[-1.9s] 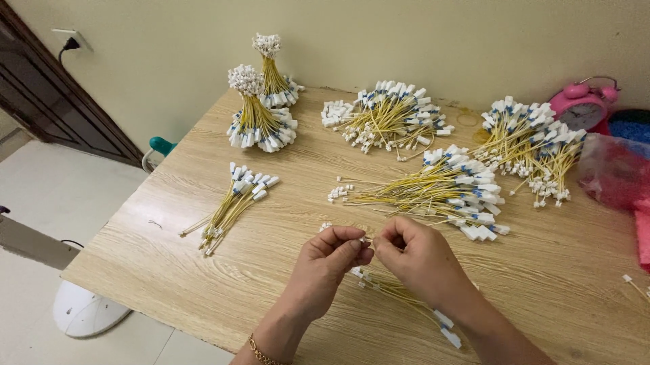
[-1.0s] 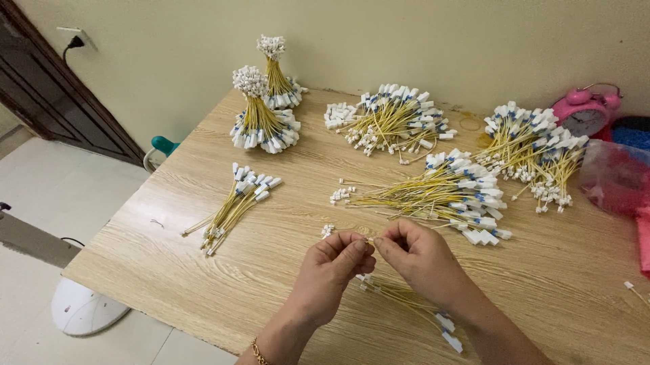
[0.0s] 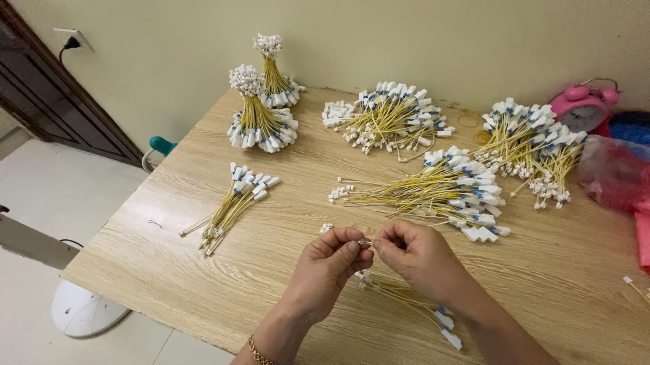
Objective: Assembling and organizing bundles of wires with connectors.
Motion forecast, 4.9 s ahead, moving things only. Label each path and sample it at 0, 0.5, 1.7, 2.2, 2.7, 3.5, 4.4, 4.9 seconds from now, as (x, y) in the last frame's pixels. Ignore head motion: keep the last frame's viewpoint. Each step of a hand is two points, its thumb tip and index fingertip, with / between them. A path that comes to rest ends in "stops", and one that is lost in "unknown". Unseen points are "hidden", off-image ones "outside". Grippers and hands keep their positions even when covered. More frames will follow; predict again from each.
yellow wire with white and blue plug: (374, 242) (375, 243) (373, 241) (372, 243) (373, 243) (376, 245) (393, 250) (415, 281)
left hand: (353, 243)/(360, 239) (355, 244)/(362, 240) (357, 242)/(364, 242) (358, 243)/(364, 249) (361, 244)/(365, 251) (356, 244)/(363, 240) (363, 248)/(369, 244) (364, 258)/(365, 253)
right hand: (380, 244)/(380, 248) (381, 244)/(383, 250) (380, 242)/(385, 248) (378, 244)/(381, 249) (378, 246)/(381, 253) (381, 245)/(384, 253) (378, 247)/(380, 254) (476, 216)/(475, 211)

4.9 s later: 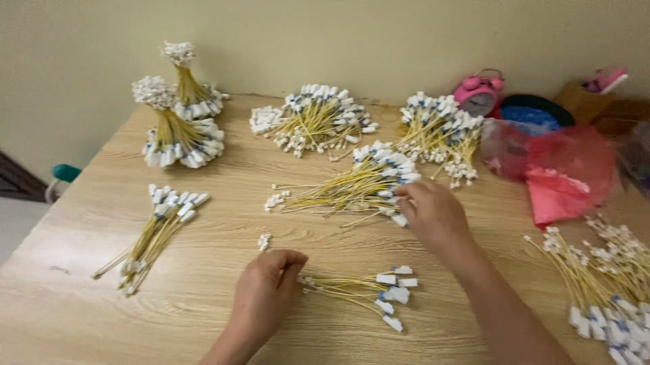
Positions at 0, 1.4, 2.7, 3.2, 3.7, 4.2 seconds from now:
yellow wire with white and blue plug: hidden (337, 239) (302, 248) (303, 241) (316, 243) (316, 242)
left hand: (298, 265)/(300, 259) (287, 255)/(291, 255) (287, 253)/(291, 252) (268, 243)/(279, 248) (268, 254)/(255, 239) (264, 231)/(256, 232)
right hand: (397, 205)/(397, 200) (337, 253)/(338, 231) (308, 252)/(308, 254) (305, 248)/(308, 252) (318, 244)/(320, 249) (317, 245)/(320, 248)

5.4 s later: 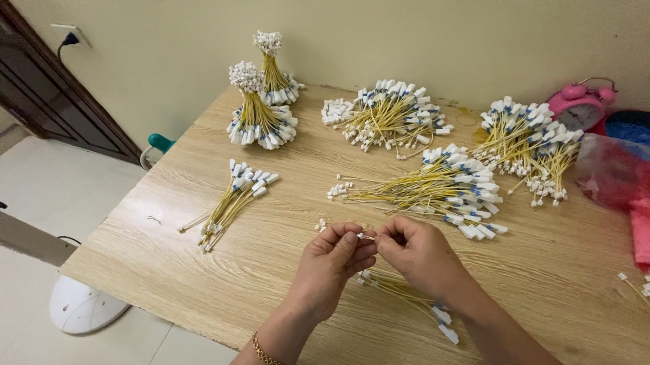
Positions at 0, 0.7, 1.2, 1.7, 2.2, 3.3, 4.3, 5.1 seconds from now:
yellow wire with white and blue plug: (376, 238) (389, 243) (380, 242) (393, 243) (386, 246) hidden hidden hidden
yellow wire with white and blue plug: hidden hidden hidden hidden hidden (403, 241) (372, 237) (370, 230)
left hand: (351, 233)/(359, 232) (352, 235)/(360, 233) (355, 238)/(363, 235) (360, 237)/(367, 237) (364, 241)/(371, 241) (423, 243)/(420, 214) (357, 235)/(363, 240) (352, 234)/(360, 233)
right hand: (382, 241)/(383, 246) (380, 243)/(384, 247) (379, 243)/(383, 250) (381, 242)/(386, 247) (382, 249)/(386, 252) (441, 248)/(445, 232) (370, 241)/(372, 236) (375, 232)/(371, 238)

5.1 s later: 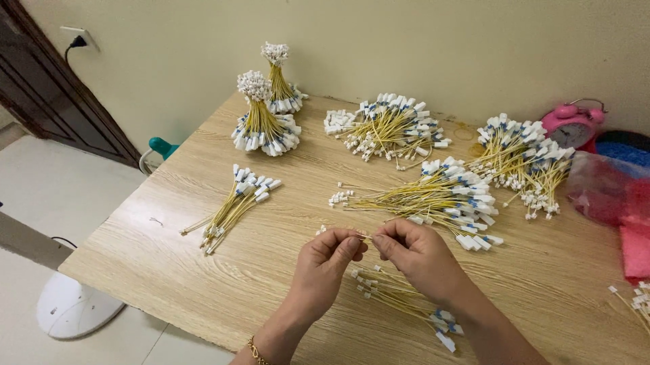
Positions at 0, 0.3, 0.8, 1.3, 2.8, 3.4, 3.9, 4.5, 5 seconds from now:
yellow wire with white and blue plug: (373, 237) (373, 239) (371, 239) (372, 238) (391, 240) (394, 248) (373, 249) stops
left hand: (355, 241)/(363, 240) (357, 241)/(361, 238) (357, 238)/(362, 242) (354, 240)/(360, 239) (292, 212)/(293, 215) (324, 238)/(317, 238) (350, 248)/(356, 240) stops
right hand: (378, 240)/(374, 245) (377, 242)/(376, 248) (375, 243)/(375, 245) (376, 242)/(378, 247) (385, 240)/(391, 247) (381, 249)/(384, 254) (377, 252)/(376, 257) stops

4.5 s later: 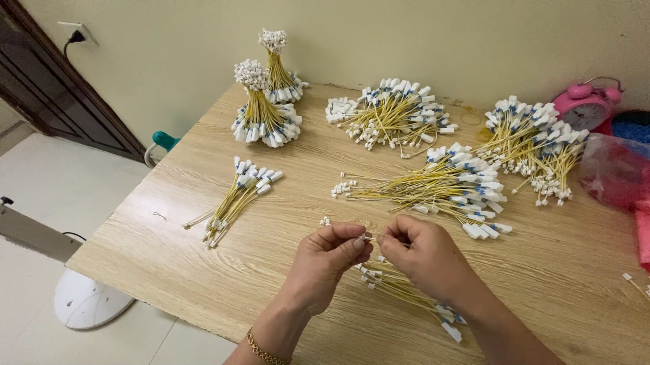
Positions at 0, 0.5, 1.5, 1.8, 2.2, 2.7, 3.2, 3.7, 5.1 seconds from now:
yellow wire with white and blue plug: (379, 238) (378, 238) (389, 242) (379, 247) (411, 259) (411, 259) (411, 259) (411, 259) hidden
yellow wire with white and blue plug: hidden hidden hidden hidden hidden (454, 212) (438, 230) (406, 223) (381, 236)
left hand: (358, 241)/(361, 232) (357, 241)/(361, 232) (363, 245)/(365, 237) (366, 248)/(370, 245) (374, 263)/(378, 245) (380, 266)/(381, 250) (409, 240)/(399, 204) (354, 236)/(358, 237) (359, 232)/(364, 237)
right hand: (383, 242)/(385, 248) (382, 242)/(383, 248) (376, 242)/(378, 247) (385, 247)/(389, 250) (503, 225)/(503, 225) (500, 235)/(492, 220) (481, 230)/(476, 213) (462, 224)/(456, 216) (379, 239)/(378, 238)

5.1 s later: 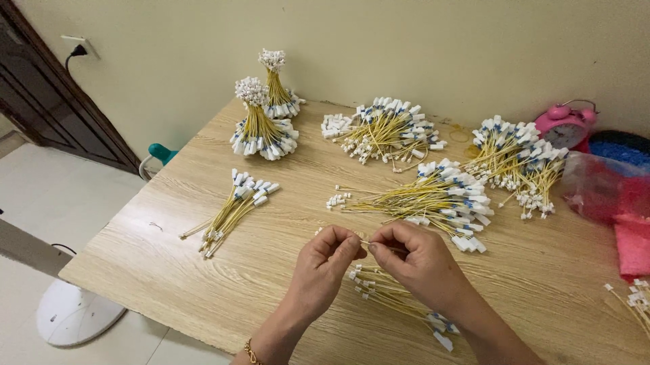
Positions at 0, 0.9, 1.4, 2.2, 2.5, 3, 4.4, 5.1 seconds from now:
yellow wire with white and blue plug: (376, 244) (379, 247) (377, 248) (375, 250) (375, 253) (376, 252) (393, 257) (411, 286)
left hand: (354, 240)/(360, 246) (318, 240)/(320, 231) (329, 238)/(326, 236) (352, 253)/(356, 244) (353, 255)/(357, 245) (356, 256)/(361, 247) (366, 256)/(371, 250) (377, 262)/(381, 256)
right hand: (374, 247)/(373, 247) (379, 251)/(381, 256) (377, 253)/(380, 258) (378, 253)/(380, 258) (379, 254)/(381, 260) (379, 254)/(381, 260) (378, 254)/(381, 259) (416, 248)/(418, 249)

